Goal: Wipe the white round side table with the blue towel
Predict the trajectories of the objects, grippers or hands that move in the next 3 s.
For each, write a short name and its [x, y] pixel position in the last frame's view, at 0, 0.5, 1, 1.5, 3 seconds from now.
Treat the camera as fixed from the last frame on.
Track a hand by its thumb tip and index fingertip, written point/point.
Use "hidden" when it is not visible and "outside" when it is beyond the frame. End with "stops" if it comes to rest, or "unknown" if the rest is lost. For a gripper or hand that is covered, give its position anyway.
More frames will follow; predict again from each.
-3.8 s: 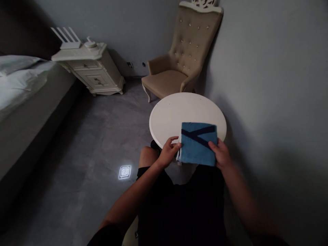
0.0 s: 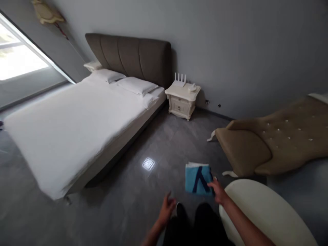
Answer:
folded blue and houndstooth towel bundle: hidden [199, 143] [184, 96] [167, 81] [172, 56]
left hand: [181, 199]/[177, 187] [189, 136]/[189, 134] [176, 96]/[176, 87] [159, 81]/[160, 78] [166, 57]/[166, 56]

